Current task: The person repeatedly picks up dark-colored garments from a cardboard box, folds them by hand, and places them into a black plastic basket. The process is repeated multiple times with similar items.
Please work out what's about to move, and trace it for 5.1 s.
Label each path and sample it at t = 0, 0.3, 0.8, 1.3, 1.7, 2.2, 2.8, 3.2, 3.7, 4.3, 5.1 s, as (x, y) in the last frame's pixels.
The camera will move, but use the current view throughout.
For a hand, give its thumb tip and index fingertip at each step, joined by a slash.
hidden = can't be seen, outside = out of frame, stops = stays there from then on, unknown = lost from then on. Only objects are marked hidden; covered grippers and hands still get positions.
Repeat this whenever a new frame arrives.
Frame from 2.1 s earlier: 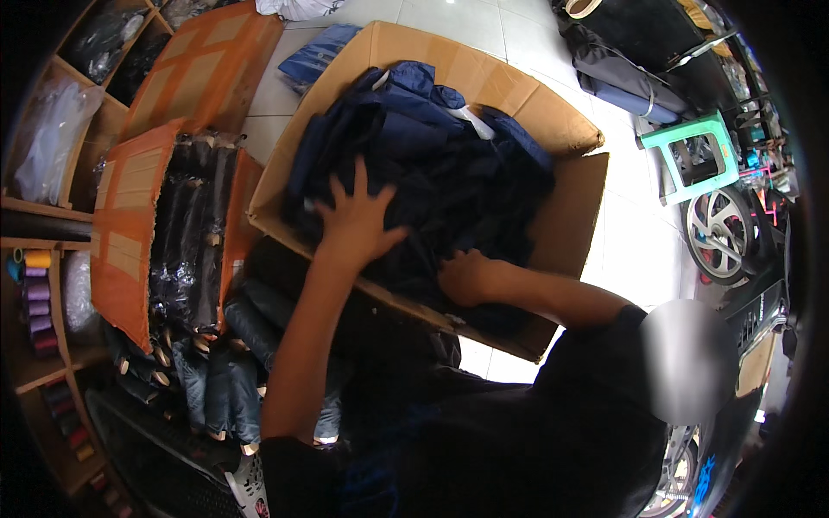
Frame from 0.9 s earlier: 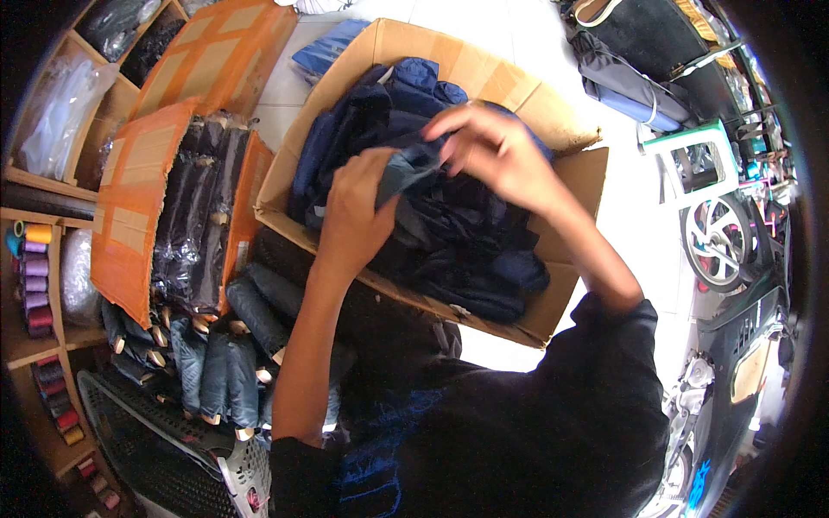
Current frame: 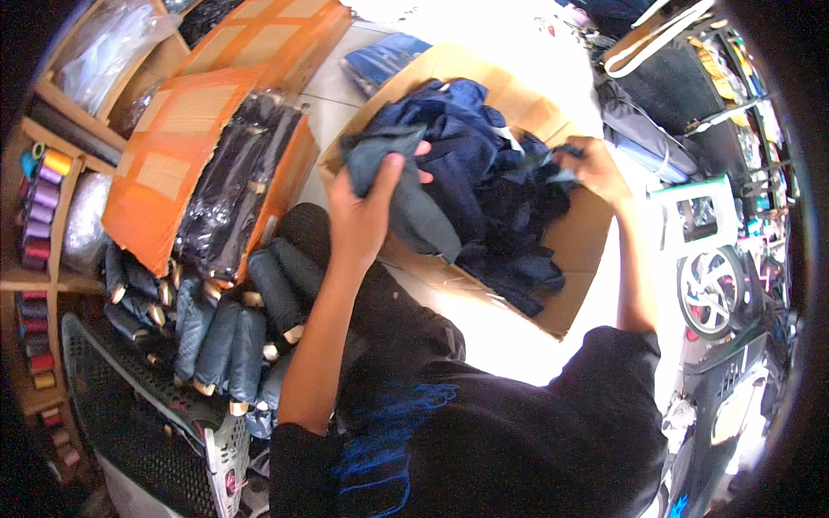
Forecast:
grey-blue umbrella sleeve: (402, 194) (285, 300) (308, 403) hidden hidden hidden hidden hidden hidden hidden hidden
grey-blue umbrella sleeve: (538, 166) (481, 172) (295, 354) (251, 385) (211, 399) (238, 357) (249, 368) (237, 348) (223, 321) (226, 329) (242, 349)
folded dark blue umbrella: hidden hidden hidden hidden hidden (214, 419) (190, 434) (154, 381) (301, 310) (312, 357) (312, 371)
left hand: (395, 152)/(409, 145) (285, 285)/(271, 278) (266, 394)/(239, 382) (217, 436)/(234, 434) (205, 457)/(208, 455) (207, 413)/(205, 415) (184, 425)/(191, 428) (160, 468)/(158, 432) (242, 384)/(234, 358) (260, 369)/(251, 366) (267, 373)/(260, 373)
right hand: (558, 158)/(559, 149) (523, 195)/(527, 194) (297, 324)/(303, 332) (259, 351)/(259, 340) (202, 331)/(197, 327) (211, 307)/(216, 305) (211, 304)/(206, 298) (175, 374)/(170, 366) (298, 284)/(296, 322) (329, 374)/(289, 335) (345, 388)/(293, 359)

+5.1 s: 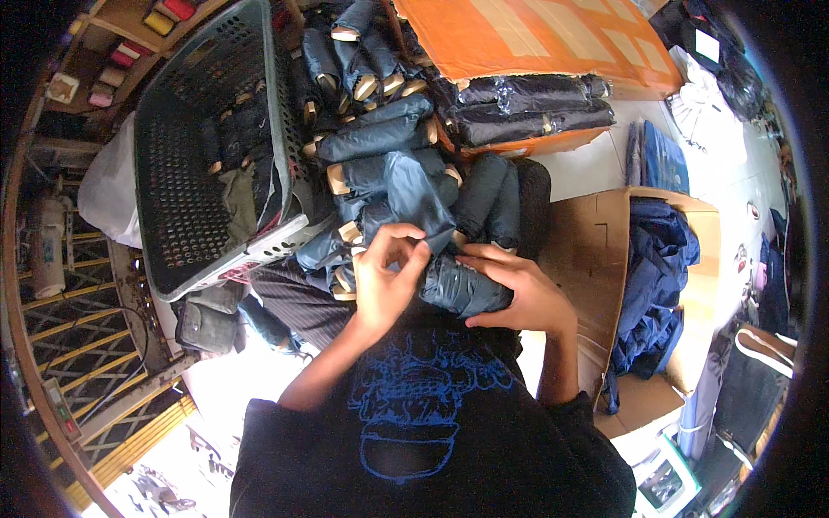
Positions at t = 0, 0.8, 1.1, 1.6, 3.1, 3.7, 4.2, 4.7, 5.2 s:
grey-blue umbrella sleeve: (417, 201) (401, 200) (400, 198) (387, 203) (410, 183) (372, 189) (336, 196) (347, 191) (342, 177)
folded dark blue umbrella: (464, 285) (445, 263) (448, 262) (457, 260) (459, 246) (432, 253) (410, 257) (398, 248) (386, 243)
left hand: (422, 242)/(416, 235) (396, 257)/(391, 249) (400, 254)/(397, 241) (432, 272)/(438, 265) (432, 247)/(436, 241) (389, 228)/(380, 194) (398, 230)/(383, 200) (403, 236)/(399, 213) (370, 244)/(393, 190)
right hand: (471, 324)/(461, 260) (445, 294)/(461, 237) (452, 290)/(453, 228) (457, 288)/(442, 237) (457, 274)/(455, 229) (430, 285)/(434, 225) (402, 296)/(433, 246) (406, 285)/(415, 219) (402, 292)/(404, 252)

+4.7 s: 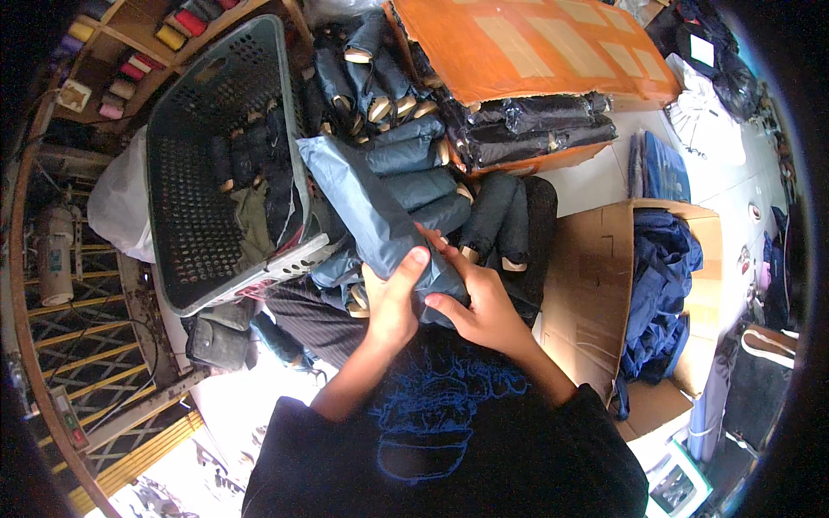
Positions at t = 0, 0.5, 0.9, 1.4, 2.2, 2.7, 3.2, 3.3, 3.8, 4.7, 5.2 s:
grey-blue umbrella sleeve: (367, 211) (362, 197) (354, 221) (336, 237) (299, 301) (275, 348) (270, 341) (271, 339) (270, 340) (269, 341) (277, 345)
folded dark blue umbrella: (417, 265) (407, 260) (384, 251) (351, 249) (311, 306) (275, 348) (270, 341) (271, 339) (270, 340) (269, 341) (277, 345)
grey-blue umbrella sleeve: hidden hidden hidden hidden hidden hidden hidden hidden hidden (659, 322) (701, 310)
left hand: (423, 254)/(417, 231) (395, 262)/(412, 210) (430, 278)/(419, 247) (410, 287)/(397, 253) (290, 299)/(292, 260) (288, 357)/(262, 333) (273, 333)/(245, 327) (274, 333)/(246, 328) (274, 331)/(246, 332) (275, 332)/(246, 332) (278, 335)/(252, 336)
right hand: (425, 301)/(432, 238) (421, 307)/(421, 269) (416, 300)/(417, 241) (395, 295)/(395, 270) (365, 329)/(376, 313) (672, 348)/(664, 351) (646, 341)/(647, 331) (631, 351)/(628, 344) (642, 328)/(653, 311) (655, 335)/(656, 334) (714, 323)/(720, 316)

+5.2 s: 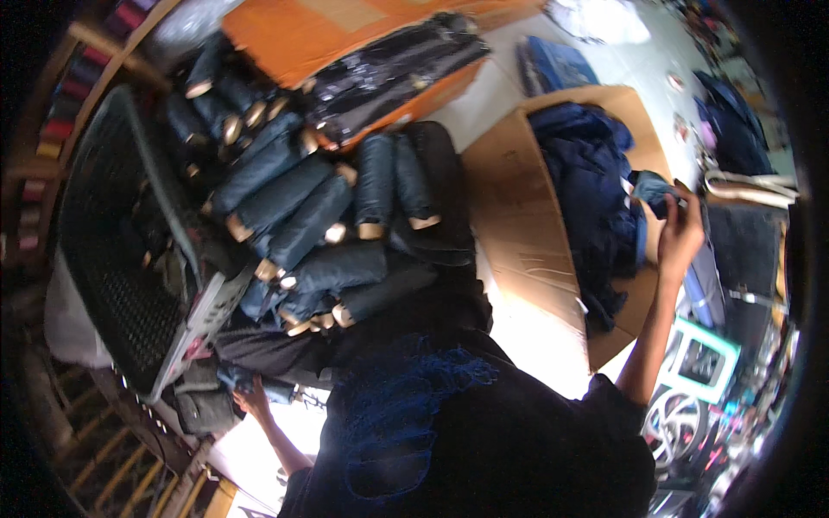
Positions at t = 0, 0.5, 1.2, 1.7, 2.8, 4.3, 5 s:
grey-blue umbrella sleeve: (652, 192) (432, 211) (458, 214) (467, 212) (416, 171) (300, 276) (309, 223)
folded dark blue umbrella: hidden hidden (258, 251) (245, 258) (334, 263) hidden (339, 293)
folded dark blue umbrella: hidden hidden (281, 272) (274, 268) (352, 268) (283, 347) (283, 347)
left hand: (252, 375)/(232, 386) (146, 285)/(140, 276) (215, 267)/(204, 266) (241, 295)/(249, 265) (362, 330)/(353, 297) (271, 265)/(267, 255) (366, 313)/(340, 278)
right hand: (672, 200)/(676, 191) (471, 226)/(461, 218) (476, 210)/(481, 185) (487, 207)/(491, 185) (438, 164)/(434, 161) (323, 262)/(330, 249) (331, 190)/(323, 170)

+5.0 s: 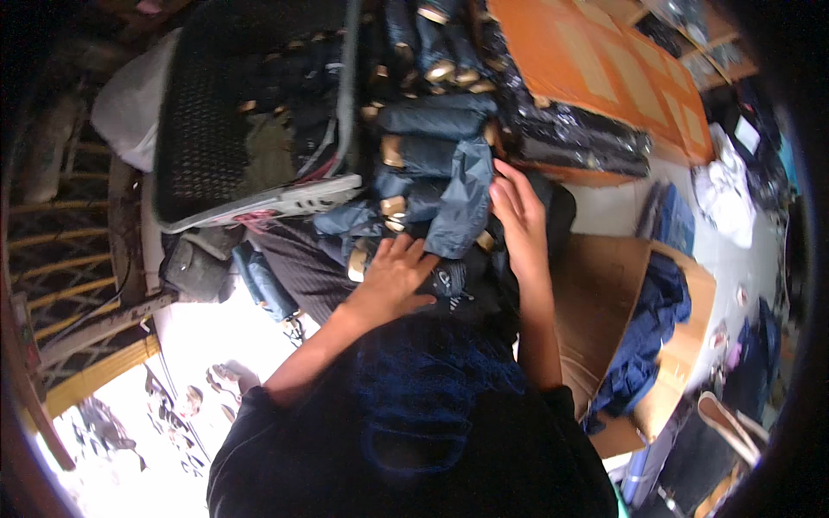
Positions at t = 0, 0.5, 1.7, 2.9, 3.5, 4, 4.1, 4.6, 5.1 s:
grey-blue umbrella sleeve: (462, 201) (492, 183) (487, 177) (472, 202) (486, 206) (488, 214) (489, 214) (513, 210) (454, 200)
folded dark blue umbrella: (408, 265) (454, 284) (517, 282) (520, 293) (530, 289) (531, 297) (535, 295) (527, 296) (487, 268)
left hand: (430, 300)/(434, 258) (447, 304)/(442, 231) (477, 201)/(473, 196) (506, 255)/(511, 241) (489, 245)/(494, 232) (498, 262)/(507, 252) (497, 267)/(507, 257) (491, 274)/(502, 273) (474, 208)/(472, 187)
right hand: (497, 190)/(498, 170) (495, 294)/(502, 218) (529, 316)/(517, 231) (511, 329)/(516, 261) (522, 313)/(539, 229) (526, 314)/(518, 255) (534, 309)/(522, 260) (507, 284)/(539, 259) (470, 285)/(517, 229)

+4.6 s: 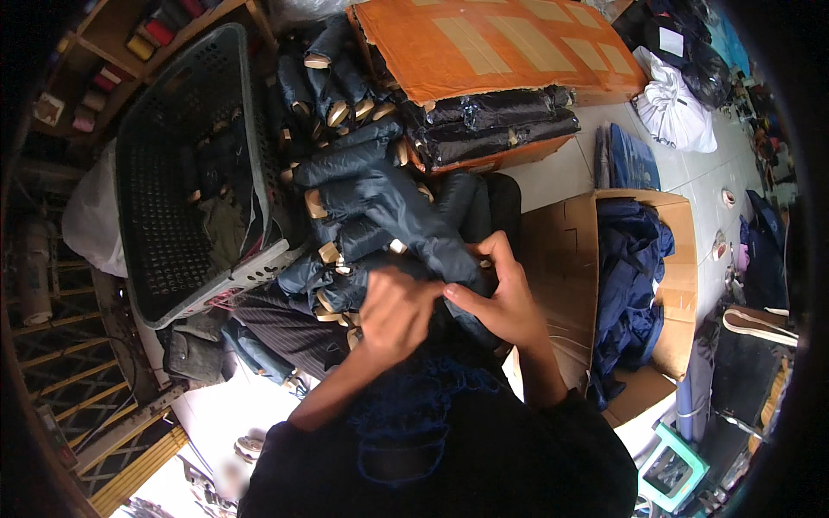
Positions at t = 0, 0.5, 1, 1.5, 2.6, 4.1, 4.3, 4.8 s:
grey-blue umbrella sleeve: hidden hidden hidden hidden hidden (489, 242) (489, 234) (510, 221)
grey-blue umbrella sleeve: (417, 223) (359, 235) (355, 229) (356, 218) (327, 233) (271, 334) stops
folded dark blue umbrella: (469, 295) (416, 284) (397, 279) (378, 248) (337, 242) (271, 334) stops
folded dark blue umbrella: (377, 333) (377, 333) (377, 333) (377, 333) (377, 333) (377, 333) (392, 334) (329, 329)
left hand: (427, 287)/(433, 283) (379, 236)/(382, 214) (392, 264)/(398, 229) (416, 282)/(419, 244) (376, 265)/(365, 223) (326, 340)/(311, 322) (415, 356)/(402, 313) (315, 320)/(325, 295)
right hand: (446, 291)/(471, 255) (407, 304)/(434, 237) (401, 297)/(412, 255) (402, 303)/(400, 293) (387, 293)/(394, 239) (515, 242)/(520, 246) (519, 232)/(520, 236) (533, 213)/(530, 210)

